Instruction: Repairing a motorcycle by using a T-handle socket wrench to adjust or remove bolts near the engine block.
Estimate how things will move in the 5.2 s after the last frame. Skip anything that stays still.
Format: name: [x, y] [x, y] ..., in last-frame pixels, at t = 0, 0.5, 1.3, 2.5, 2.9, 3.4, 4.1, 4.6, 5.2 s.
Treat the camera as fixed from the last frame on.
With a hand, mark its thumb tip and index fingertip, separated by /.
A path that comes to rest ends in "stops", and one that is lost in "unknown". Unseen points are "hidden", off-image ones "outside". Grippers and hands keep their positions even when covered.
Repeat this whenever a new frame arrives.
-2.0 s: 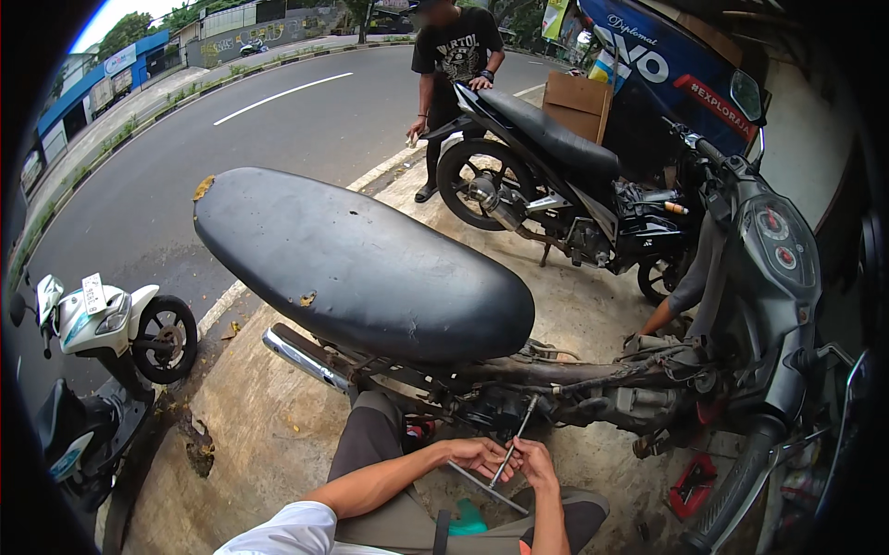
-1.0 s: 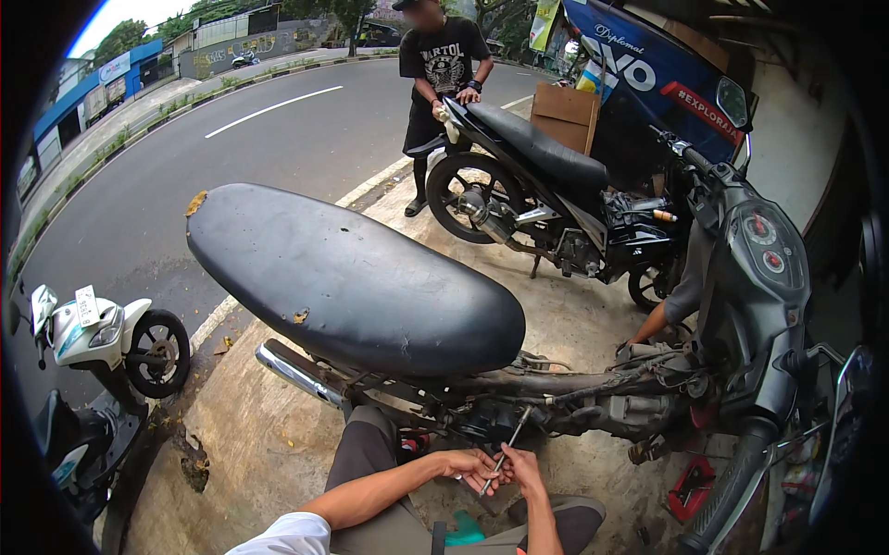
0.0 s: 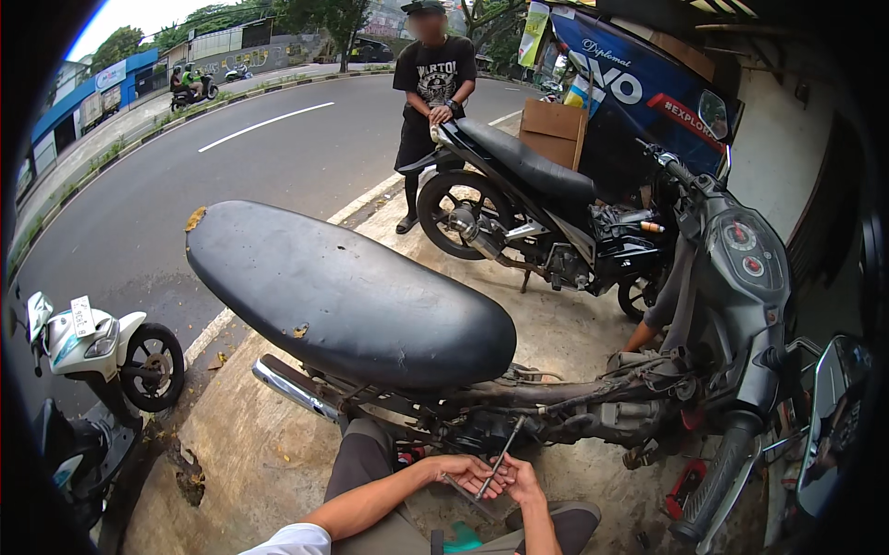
metal T-handle socket wrench: [495, 468] [490, 471] [497, 471] [496, 472] [506, 475] [515, 475] stops
left hand: [491, 474]/[498, 484] [486, 483]/[482, 488] [494, 482]/[491, 486] [498, 474]/[497, 477] [505, 477]/[503, 478] [505, 487]/[505, 500] [515, 490]/[506, 497] [509, 479]/[510, 490] [510, 484]/[513, 489]
right hand: [506, 452]/[494, 462] [488, 459]/[491, 473] [500, 456]/[501, 461] [495, 470]/[497, 473] [508, 466]/[507, 473] [522, 464]/[516, 468] [514, 458]/[511, 466] [515, 455]/[518, 460] [517, 455]/[517, 460]

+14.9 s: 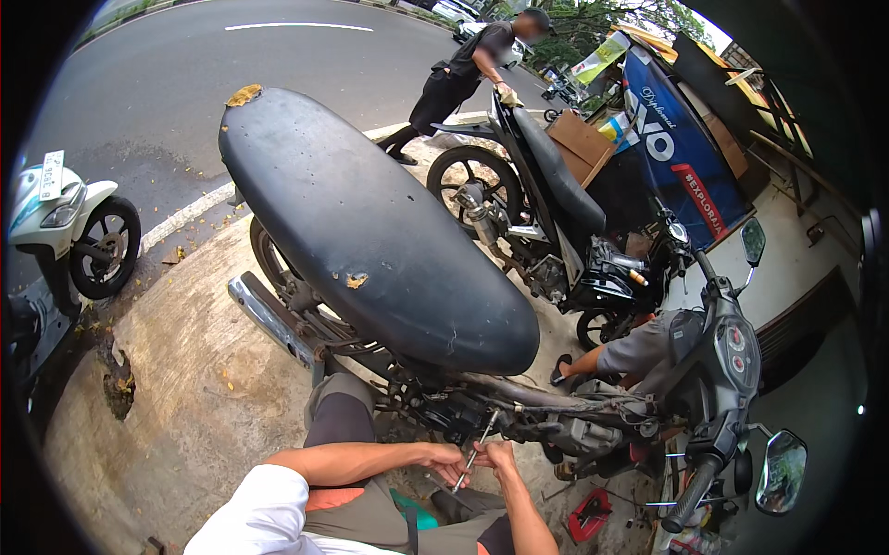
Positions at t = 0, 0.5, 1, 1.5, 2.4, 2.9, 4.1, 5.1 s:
metal T-handle socket wrench: [471, 459] [478, 457] [452, 462] [406, 480] [424, 455] [450, 470] [454, 464] [435, 462]
left hand: [468, 468]/[470, 475] [479, 462]/[476, 467] [456, 478]/[449, 481] [420, 494]/[408, 491] [438, 449]/[430, 444] [464, 459]/[458, 452] [471, 456]/[458, 453] [454, 456]/[441, 452]
right hand: [477, 442]/[476, 446] [481, 442]/[479, 442] [461, 448]/[457, 446] [404, 459]/[403, 459] [433, 453]/[428, 465] [453, 462]/[449, 470] [444, 469]/[454, 466] [431, 468]/[440, 462]

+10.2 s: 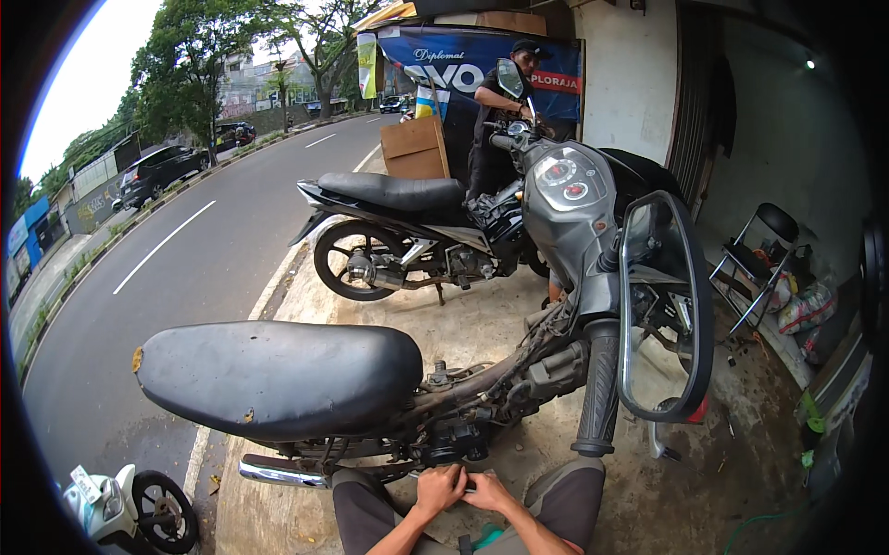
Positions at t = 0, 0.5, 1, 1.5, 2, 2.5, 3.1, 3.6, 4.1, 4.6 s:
metal T-handle socket wrench: [460, 487] [452, 496] [443, 501] [425, 502] [416, 505] [435, 476] [459, 463] [462, 460] [457, 463] [450, 471]
left hand: [464, 471]/[456, 475] [458, 479]/[448, 481] [459, 478]/[446, 479] [440, 480]/[426, 476] [430, 475]/[420, 471] [401, 455]/[407, 453] [437, 477]/[441, 477] [444, 489]/[442, 481] [446, 489]/[440, 477] [450, 502]/[443, 490]
right hand: [459, 493]/[462, 480] [456, 503]/[462, 494] [442, 508]/[453, 498] [426, 507]/[433, 500] [417, 509]/[419, 504] [441, 486]/[447, 481] [459, 468]/[457, 463] [463, 465]/[458, 466] [456, 469]/[458, 465] [445, 476]/[450, 472]

